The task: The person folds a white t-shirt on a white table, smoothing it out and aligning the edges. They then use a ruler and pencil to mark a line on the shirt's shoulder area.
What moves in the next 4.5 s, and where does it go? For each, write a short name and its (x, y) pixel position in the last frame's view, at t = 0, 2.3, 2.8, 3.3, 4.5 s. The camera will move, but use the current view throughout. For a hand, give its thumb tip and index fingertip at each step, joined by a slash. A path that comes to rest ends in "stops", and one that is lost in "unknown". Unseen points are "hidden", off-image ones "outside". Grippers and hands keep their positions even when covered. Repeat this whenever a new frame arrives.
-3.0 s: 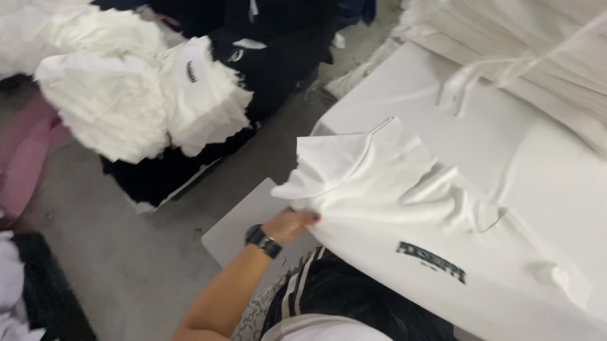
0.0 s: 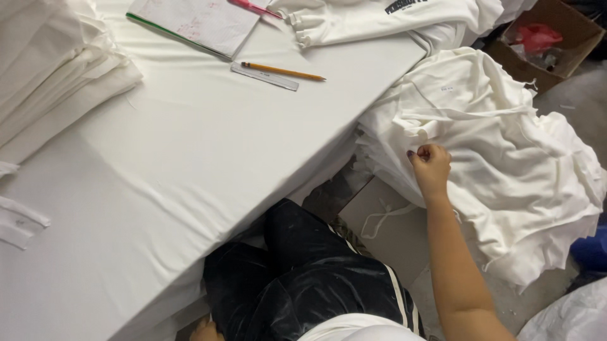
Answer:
white t-shirt with black logo: (493, 166) outside (197, 225) (181, 221) (134, 272)
right hand: (410, 157)/(419, 158) outside (316, 227)/(331, 234) (253, 199)/(253, 190) (315, 75)/(319, 70)

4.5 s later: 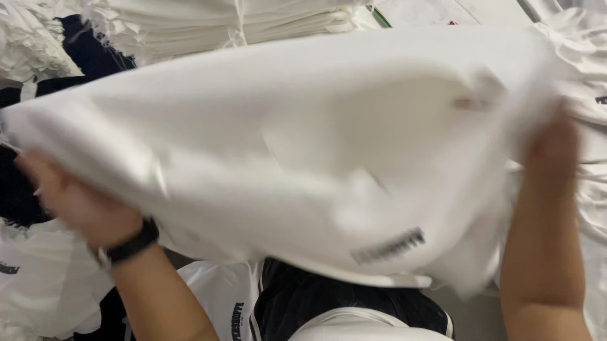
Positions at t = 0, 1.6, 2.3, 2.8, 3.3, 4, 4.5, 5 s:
white t-shirt with black logo: (308, 161) (311, 190) (291, 148) (292, 147) (291, 150) (286, 149) (290, 148) (284, 152)
left hand: (40, 168)/(47, 131) (35, 141)/(40, 121) (364, 158)/(374, 150) (415, 175)/(394, 166) (409, 159)/(386, 149) (423, 150)/(413, 136) (407, 107)/(389, 111) (407, 117)/(387, 123)

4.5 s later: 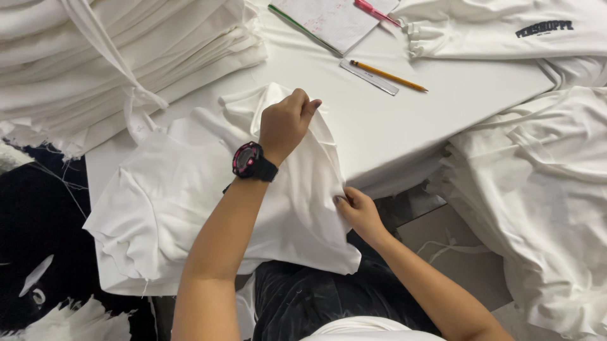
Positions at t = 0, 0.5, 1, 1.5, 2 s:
white t-shirt with black logo: (223, 185) (212, 195) (212, 194) (214, 199) (300, 195)
left hand: (321, 106)/(306, 116) (317, 121)/(304, 131) (318, 129)/(307, 143) (299, 148)/(293, 151) (163, 203)/(163, 205)
right hand: (335, 203)/(334, 198) (317, 166)/(317, 171) (333, 165)/(335, 167) (357, 162)/(363, 166) (468, 156)/(479, 148)

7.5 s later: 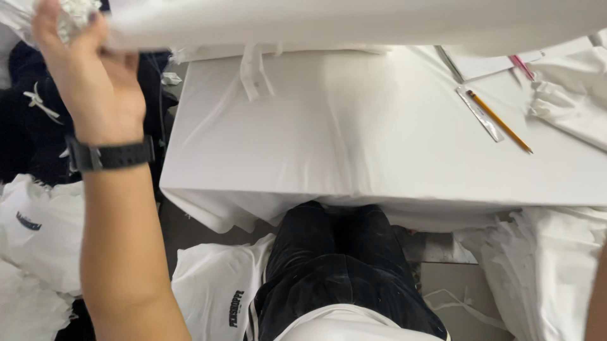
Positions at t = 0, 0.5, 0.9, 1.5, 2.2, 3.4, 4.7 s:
white t-shirt with black logo: (322, 24) (325, 160) (329, 155) (326, 154) (326, 152) (319, 154) (325, 155)
left hand: (107, 40)/(56, 5) (176, 206)/(154, 195) (210, 142)/(212, 132) (253, 103)/(244, 99) (243, 100)/(234, 91) (404, 114)/(410, 88) (209, 132)/(192, 133)

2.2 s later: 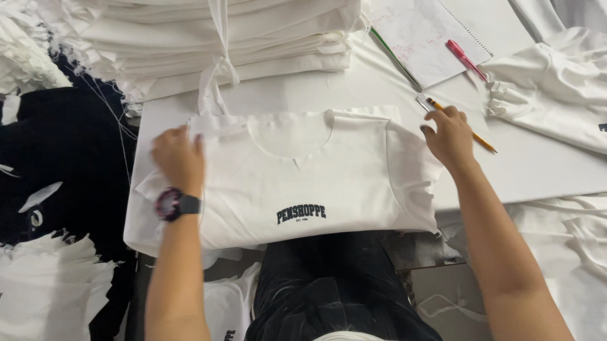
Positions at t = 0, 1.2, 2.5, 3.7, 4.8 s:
left hand: (205, 140)/(193, 133) (368, 136)/(370, 111) (172, 177)/(154, 180) (187, 140)/(184, 154) (196, 149)/(179, 163)
right hand: (424, 131)/(425, 120) (406, 145)/(412, 140) (435, 167)/(448, 157) stops

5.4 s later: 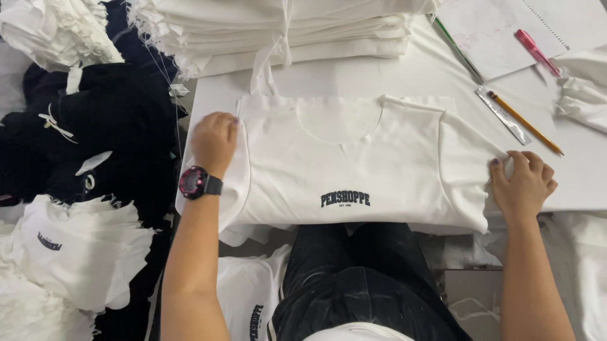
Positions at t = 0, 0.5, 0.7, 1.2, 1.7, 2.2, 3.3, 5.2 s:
white t-shirt with black logo: (343, 168) (343, 168) (343, 168) (330, 174) stops
yellow pencil: (525, 123) (525, 123) (509, 120) (509, 127) (355, 103) (235, 144) (277, 137) hidden
small metal ruler: (503, 117) (503, 117) (487, 112) (495, 120) (341, 106) (224, 154) (222, 151) (217, 154)
left hand: (243, 129)/(237, 124) (246, 158)/(238, 134) (213, 171)/(199, 154) (196, 171)/(180, 160) (272, 159)/(268, 131) (256, 180)/(242, 158) (268, 162)/(249, 146) (266, 159)/(244, 143)
right hand: (494, 165)/(506, 157) (519, 123)/(520, 101) (499, 122)/(513, 103) (512, 139)/(513, 123) (372, 110)/(362, 104) (243, 149)/(235, 148) (287, 137)/(267, 122) (212, 332)/outside

